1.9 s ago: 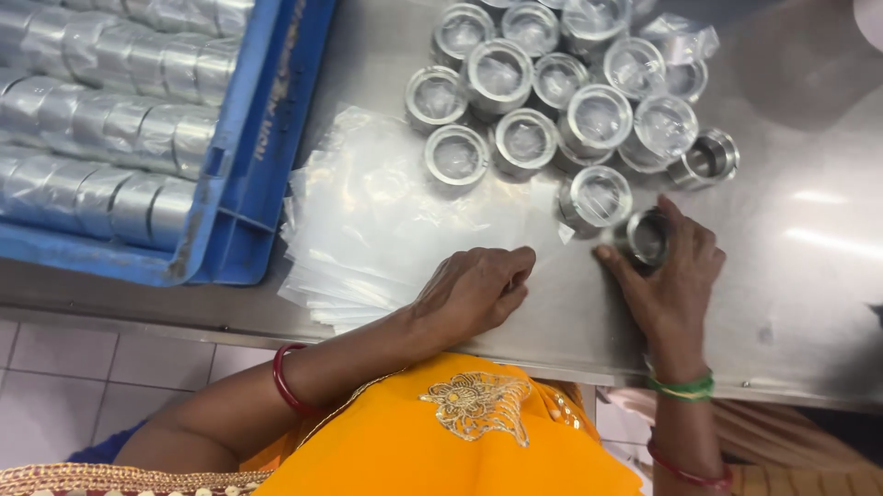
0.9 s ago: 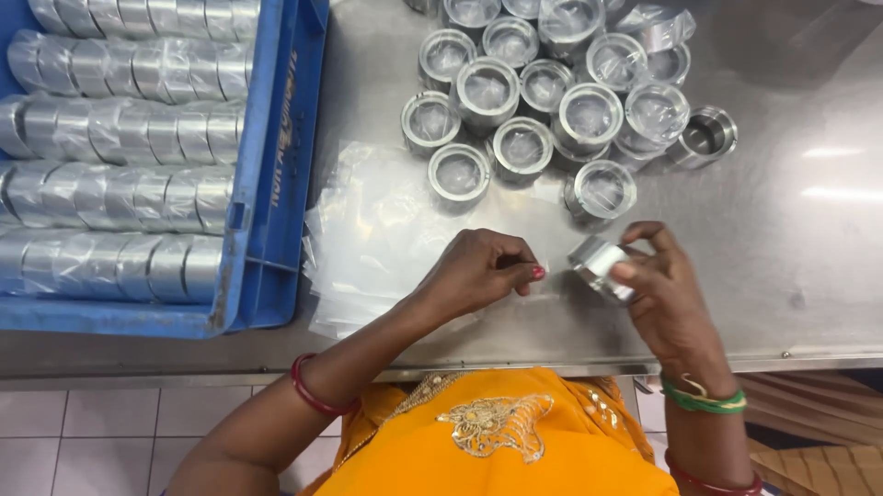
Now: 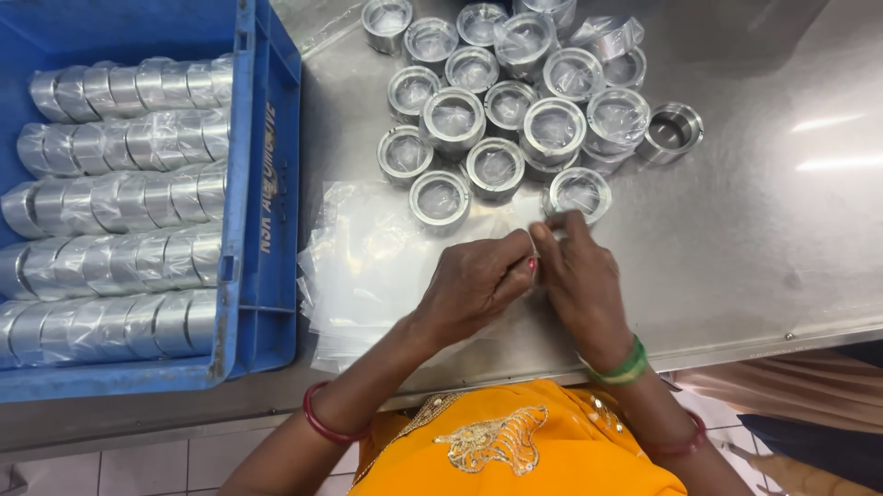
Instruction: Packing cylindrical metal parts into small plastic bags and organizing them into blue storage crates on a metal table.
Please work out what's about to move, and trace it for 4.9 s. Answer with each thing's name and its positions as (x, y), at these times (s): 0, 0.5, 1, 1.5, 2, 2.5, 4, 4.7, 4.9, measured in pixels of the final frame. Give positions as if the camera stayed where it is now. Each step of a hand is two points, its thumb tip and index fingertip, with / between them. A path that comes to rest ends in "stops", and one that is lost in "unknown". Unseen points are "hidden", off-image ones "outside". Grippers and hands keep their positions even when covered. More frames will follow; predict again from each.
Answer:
steel ring: (525, 263) (529, 267) (533, 273) (514, 244) (545, 237) (465, 101) (462, 169) stops
steel ring: (671, 131) (671, 131) (671, 131) (671, 131) (671, 131) hidden (528, 288) (548, 288) (539, 287)
small clear plastic bag: (533, 241) (505, 263) (537, 265) (520, 261) (549, 235) (468, 102) (465, 169) stops
small clear plastic bag: hidden hidden hidden hidden hidden (424, 277) (501, 252) (529, 289) (527, 284)
left hand: (527, 264)/(518, 259) (561, 318)/(554, 308) (530, 250)/(521, 246) (517, 264)/(501, 234) (449, 341)/(443, 283) (398, 323)/(409, 317) (495, 273)/(490, 272) (505, 276)/(501, 275) (514, 291)/(501, 279)
right hand: (534, 229)/(553, 231) (524, 294)/(511, 261) (518, 288)/(525, 253) (541, 285)/(520, 271) (536, 223)/(563, 195) (461, 75)/(467, 67) (525, 294)/(538, 245) (574, 282)/(529, 274) (542, 291)/(518, 275)

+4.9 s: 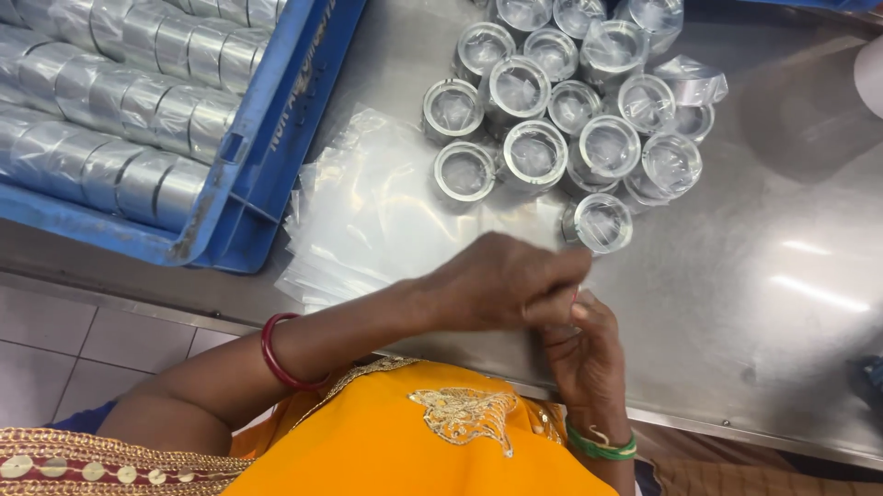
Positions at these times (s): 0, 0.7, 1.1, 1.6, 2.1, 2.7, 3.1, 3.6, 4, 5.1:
steel ring: (584, 299) (545, 280) (525, 270) (584, 307) (638, 216) (667, 287) (666, 300) (672, 326) hidden hidden
bagged steel ring: (600, 223) (600, 223) (600, 223) (600, 223) (637, 231) (669, 302) (671, 315) hidden hidden hidden
bagged steel ring: (607, 147) (607, 147) (607, 147) (607, 147) (607, 147) (638, 155) (639, 242) (673, 323) (666, 322) (517, 192)
bagged steel ring: (669, 161) (669, 161) (669, 161) (669, 161) (669, 161) (669, 161) (669, 161) (669, 161) (703, 158) (550, 132)
small clear plastic bag: (579, 292) (567, 319) (535, 300) (585, 308) (638, 216) (668, 288) (669, 301) (676, 327) hidden hidden
left hand: (579, 294)/(567, 278) (574, 295)/(572, 277) (510, 290)/(514, 257) (589, 265)/(572, 240) (597, 177)/(608, 132) (614, 196)/(677, 110) (610, 270)/(651, 215) (639, 373)/(695, 288) (641, 354)/(665, 287) (623, 290)/(644, 236)
right hand: (586, 304)/(557, 279) (544, 327)/(553, 274) (533, 309)/(536, 294) (589, 292)/(608, 282) (596, 234)/(645, 178) (644, 307)/(660, 269) (647, 322)/(663, 284) (769, 297)/(724, 255) (671, 172)/(740, 116) unknown

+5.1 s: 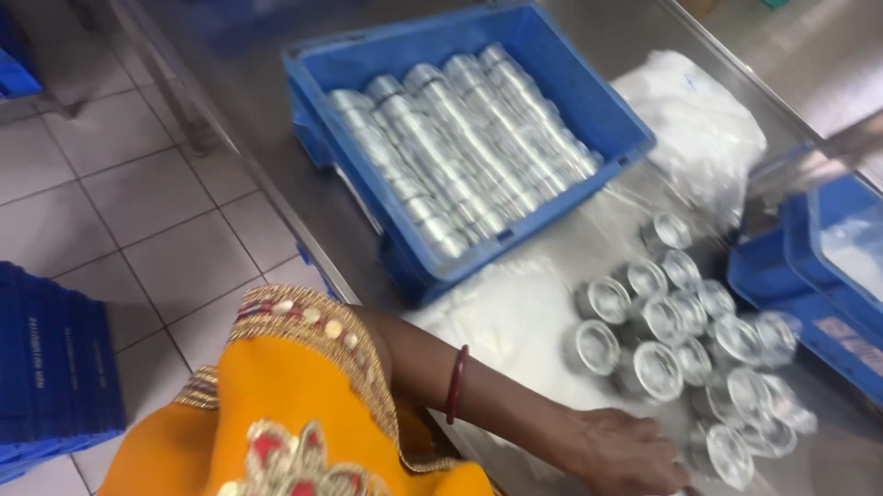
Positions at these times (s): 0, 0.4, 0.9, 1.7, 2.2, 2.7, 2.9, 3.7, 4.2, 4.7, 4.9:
bagged steel ring: (623, 366) (604, 289) (661, 388) outside (694, 465) (697, 457) stops
bagged steel ring: (656, 346) (616, 304) (668, 412) outside outside outside outside (648, 322) (602, 199) (576, 131) (573, 132)
bagged steel ring: hidden hidden hidden hidden hidden outside outside outside (610, 111) (597, 136) (584, 145)
left hand: outside/(673, 472) (561, 292)/(609, 249) (600, 396)/(664, 355) (652, 462)/(675, 485) (639, 448)/(679, 473) outside outside (624, 334)/(647, 294) (588, 67)/(597, 59) (565, 118)/(592, 103) (560, 117)/(593, 98)

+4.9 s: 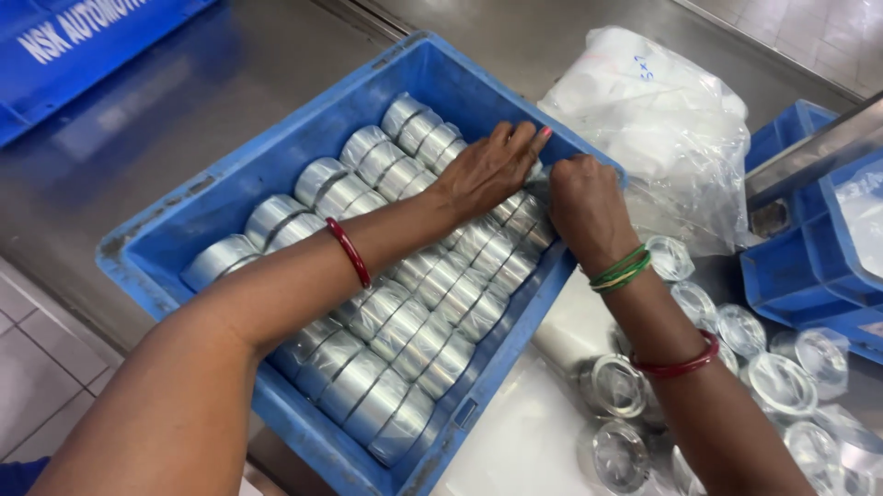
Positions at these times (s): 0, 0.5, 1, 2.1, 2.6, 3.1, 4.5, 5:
bagged steel ring: (531, 171) (527, 179) hidden (514, 162) (514, 162) (514, 162) hidden hidden
bagged steel ring: (549, 183) (549, 197) (555, 207) stops
bagged steel ring: outside outside outside (741, 441) (481, 90) hidden hidden hidden
bagged steel ring: outside outside outside outside hidden hidden (441, 112) (404, 76)
left hand: (509, 158)/(544, 127) (502, 183)/(540, 170) (508, 199)/(558, 186) outside (478, 115)/(508, 98) (466, 135)/(475, 130) (394, 119)/(406, 119) (166, 192)/(184, 167)
right hand: (568, 189)/(565, 190) (565, 206)/(562, 204) outside outside outside (811, 450)/(833, 395) (452, 108)/(450, 111) (473, 137)/(451, 111)

